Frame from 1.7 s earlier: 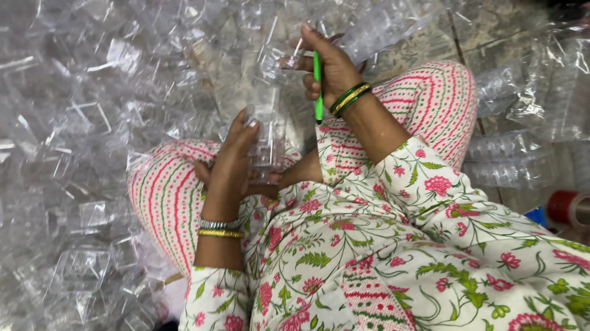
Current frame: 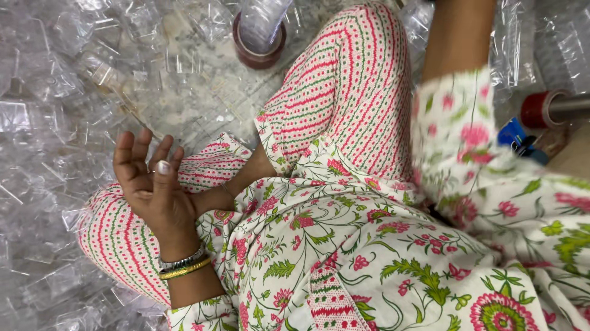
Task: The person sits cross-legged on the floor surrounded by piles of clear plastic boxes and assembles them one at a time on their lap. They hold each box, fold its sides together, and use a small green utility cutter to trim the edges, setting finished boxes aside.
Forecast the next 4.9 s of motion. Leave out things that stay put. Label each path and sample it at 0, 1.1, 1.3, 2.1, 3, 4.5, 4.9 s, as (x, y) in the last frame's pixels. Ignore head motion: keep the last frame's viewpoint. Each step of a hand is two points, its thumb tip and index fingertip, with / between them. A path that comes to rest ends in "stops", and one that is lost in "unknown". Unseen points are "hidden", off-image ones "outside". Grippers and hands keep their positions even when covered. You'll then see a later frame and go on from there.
green utility cutter: hidden hidden (170, 27) (151, 47) (199, 61) (215, 68) (221, 78)
stack of clear plastic boxes: hidden hidden hidden (172, 144) (157, 141) (180, 137) (187, 136)
clear plastic box: hidden hidden hidden hidden hidden (165, 85) (176, 92)
left hand: (166, 161)/(126, 136) (152, 142)/(125, 127) (158, 141)/(130, 126) (109, 144)/(157, 107) (143, 138)/(121, 130) (182, 134)/(152, 112) (190, 136)/(167, 117)

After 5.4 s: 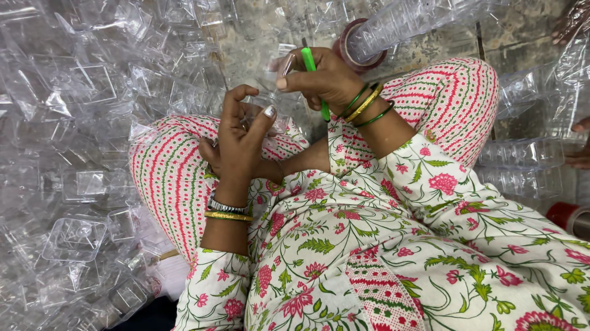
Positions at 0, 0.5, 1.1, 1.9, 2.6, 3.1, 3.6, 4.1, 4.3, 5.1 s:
green utility cutter: (315, 79) (321, 74) (335, 56) (331, 56) (293, 70) (298, 43) (283, 76) (279, 84) (279, 81) (292, 83)
stack of clear plastic boxes: (263, 112) (263, 111) (269, 118) (266, 111) (258, 107) (249, 103) (251, 103) (254, 107) (253, 105) (244, 102)
left hand: (270, 112)/(255, 90) (271, 113)/(253, 89) (283, 122)/(261, 96) (287, 123)/(242, 77) (256, 116)/(250, 83) (265, 111)/(225, 77) (269, 114)/(225, 80) (267, 115)/(227, 82) (269, 114)/(227, 83) (254, 96)/(222, 76)
right hand: (286, 84)/(276, 73) (296, 72)/(278, 68) (317, 27)/(309, 38) (297, 69)/(294, 62) (290, 76)/(279, 46) (302, 35)/(293, 51) (283, 74)/(289, 86) (282, 84)/(287, 99) (278, 79)/(284, 96) (284, 85)/(292, 62)

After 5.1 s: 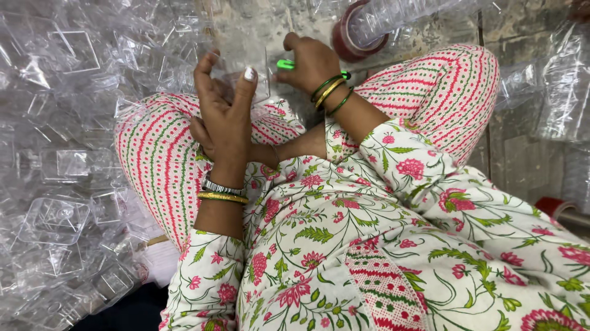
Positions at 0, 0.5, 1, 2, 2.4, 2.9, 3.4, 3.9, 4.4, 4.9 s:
green utility cutter: (289, 65) (330, 21) outside (291, 43) (294, 74) (287, 55) (275, 49) (326, 10) outside (321, 19)
stack of clear plastic boxes: (238, 81) (279, 94) (259, 93) (268, 92) (259, 84) (260, 85) (242, 83) (232, 84) (261, 88) (280, 85)
left hand: (249, 75)/(216, 52) (287, 110)/(272, 67) (223, 84)/(233, 46) (269, 106)/(244, 52) (270, 100)/(230, 50) (268, 104)/(234, 51) (261, 92)/(214, 52) (227, 78)/(190, 48) (221, 74)/(239, 54) (268, 90)/(258, 59)
right hand: (280, 67)/(289, 43) (300, 37)/(294, 28) outside (294, 37)/(300, 52) (298, 64)/(304, 73) (291, 52)/(296, 66) (275, 47)/(281, 68) (300, 9)/(306, 6) outside (293, 21)/(289, 24)

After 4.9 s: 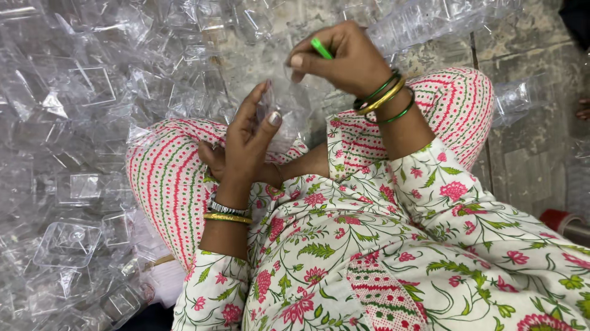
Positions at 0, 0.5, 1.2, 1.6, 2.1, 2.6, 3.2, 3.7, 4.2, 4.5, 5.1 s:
green utility cutter: (323, 51) (326, 74) (342, 57) (330, 84) (326, 85) (330, 79) (316, 83) (347, 52) (250, 25) (271, 72) (298, 58)
stack of clear plastic boxes: (284, 110) (278, 125) (267, 137) (267, 141) (262, 141) (268, 140) (269, 127) (277, 128) (264, 102) (261, 105) (257, 96)
left hand: (273, 115)/(263, 86) (258, 123)/(272, 102) (252, 120)/(266, 98) (246, 129)/(267, 105) (247, 137)/(253, 109) (254, 132)/(269, 115) (229, 109)/(243, 96) (223, 99)/(280, 100) (212, 101)/(237, 95) (221, 105)/(231, 89) (277, 111)/(227, 74)
right hand: (296, 54)/(293, 56) (298, 73)/(291, 90) (315, 55)/(311, 58) (305, 66)/(296, 81) (301, 83)/(303, 86) (309, 67)/(292, 54) (304, 105)/(293, 83) (318, 74)/(315, 69) (236, 35)/(218, 17) (260, 60)/(251, 52) (302, 50)/(298, 61)

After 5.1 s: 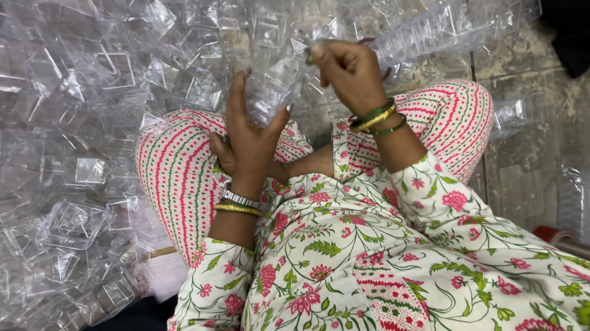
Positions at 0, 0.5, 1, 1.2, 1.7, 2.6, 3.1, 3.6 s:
green utility cutter: (311, 60) (297, 96) (337, 69) (317, 82) (364, 46) (365, 68) (317, 113) (503, 183)
stack of clear plastic boxes: (270, 92) (268, 96) (270, 92) (271, 96) (300, 96) (309, 92) (276, 116) (480, 139)
left hand: (287, 108)/(243, 68) (282, 115)/(244, 74) (286, 111)/(245, 72) (285, 113)/(250, 76) (301, 125)/(279, 81) (308, 129)/(265, 79) (276, 145)/(253, 104) (243, 129)/(236, 96)
right hand: (316, 52)/(311, 63) (299, 97)/(300, 110) (319, 76)/(334, 71) (314, 95)/(320, 67) (345, 61)/(341, 43) (344, 105)/(335, 46) (301, 152)/(285, 96) (513, 172)/(525, 171)

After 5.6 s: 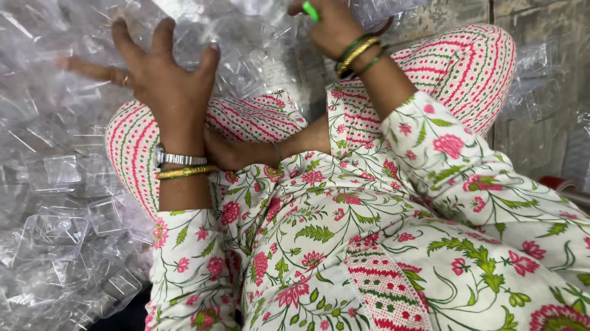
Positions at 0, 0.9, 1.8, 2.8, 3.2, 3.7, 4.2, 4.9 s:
green utility cutter: (311, 12) (288, 67) (291, 72) (293, 90) (290, 83) (291, 109) (326, 28) (368, 6)
clear plastic box: hidden (229, 70) (265, 113) (268, 116) (254, 105) (227, 91) (250, 99) (255, 83)
left hand: (208, 45)/(158, 16) (233, 74)/(218, 50) (240, 78)/(256, 102) (247, 84)/(254, 108) (221, 75)/(235, 79) (196, 70)/(212, 79) (264, 75)/(235, 86) (275, 101)/(248, 54)
right hand: (310, 21)/(284, 5) (272, 89)/(284, 79) (296, 66)/(291, 70) (295, 91)/(301, 87) (294, 81)/(293, 81) (292, 101)/(291, 107) (314, 39)/(326, 39) (339, 7)/(337, 8)

